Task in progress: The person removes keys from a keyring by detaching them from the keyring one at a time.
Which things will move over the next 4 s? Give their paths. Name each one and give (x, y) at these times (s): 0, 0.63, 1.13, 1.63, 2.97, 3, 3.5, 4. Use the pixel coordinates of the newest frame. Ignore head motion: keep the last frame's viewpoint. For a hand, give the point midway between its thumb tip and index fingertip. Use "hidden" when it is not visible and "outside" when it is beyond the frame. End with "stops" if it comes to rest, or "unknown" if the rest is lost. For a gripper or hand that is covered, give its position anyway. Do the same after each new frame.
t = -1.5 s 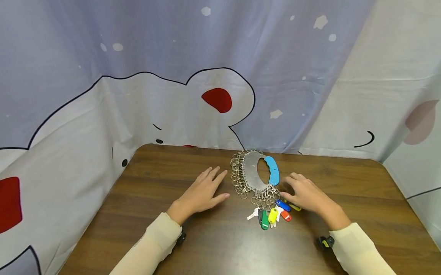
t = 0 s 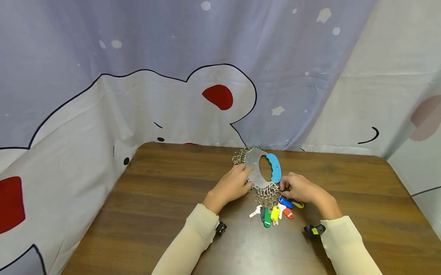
key with yellow tag: (296, 203) (294, 201) (294, 200) (292, 199) (286, 195) (286, 195) (287, 195) (285, 191)
left hand: (250, 175) (267, 179) (275, 184) (275, 186) (273, 183) stops
right hand: (279, 191) (279, 190) (281, 187) (281, 186) (277, 184) (277, 184) (276, 185) (278, 181)

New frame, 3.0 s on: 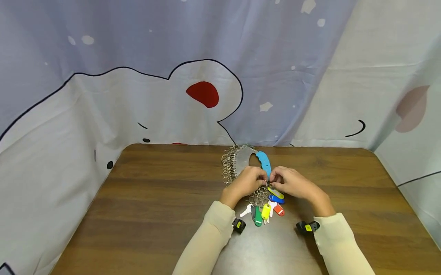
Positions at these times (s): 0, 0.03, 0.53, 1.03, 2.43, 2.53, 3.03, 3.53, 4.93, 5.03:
key with yellow tag: (276, 192) (276, 193) (277, 193) (275, 189) (274, 188) (273, 187) (274, 187) (276, 183) hidden hidden
right hand: (267, 182) (267, 182) (267, 183) (268, 179) (268, 177) (268, 176) (268, 174) stops

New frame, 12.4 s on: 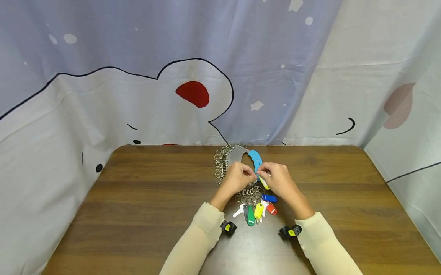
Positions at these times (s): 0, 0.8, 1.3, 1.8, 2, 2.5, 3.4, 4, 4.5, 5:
key with yellow tag: (265, 183) (265, 183) (264, 184) (263, 183) (265, 181) (266, 174) (272, 167) (287, 160) (310, 145) (315, 148)
left hand: (253, 177) (253, 177) (252, 177) (251, 177) (252, 177) (257, 180) (259, 184) (244, 179) (238, 178) (236, 186)
right hand: (254, 171) (254, 172) (254, 172) (254, 171) (257, 168) (264, 163) (271, 158) (287, 152) (307, 138) (315, 142)

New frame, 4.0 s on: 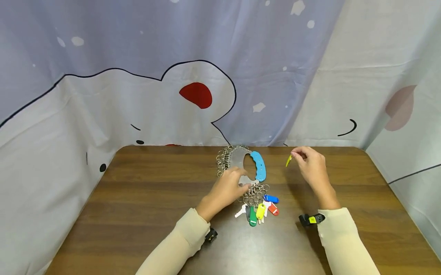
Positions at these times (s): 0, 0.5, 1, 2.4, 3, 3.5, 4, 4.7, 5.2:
key with yellow tag: (289, 160) (312, 146) (317, 149) hidden (312, 155) stops
left hand: (246, 179) (240, 178) (238, 186) (240, 197) (240, 186) (240, 181) (245, 182) (251, 184) (252, 182)
right hand: (289, 152) (309, 139) (316, 143) unknown

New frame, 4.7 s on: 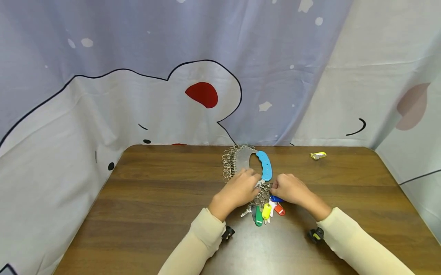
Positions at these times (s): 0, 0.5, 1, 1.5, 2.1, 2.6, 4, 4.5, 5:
key with blue tag: (276, 199) (275, 198) (275, 195) (272, 191) (272, 186) hidden (273, 189) stops
left hand: (256, 184) (257, 181) (263, 178) (265, 180) (265, 181) (263, 179) stops
right hand: (272, 192) (272, 191) (268, 185) (266, 182) (266, 184) (267, 180) stops

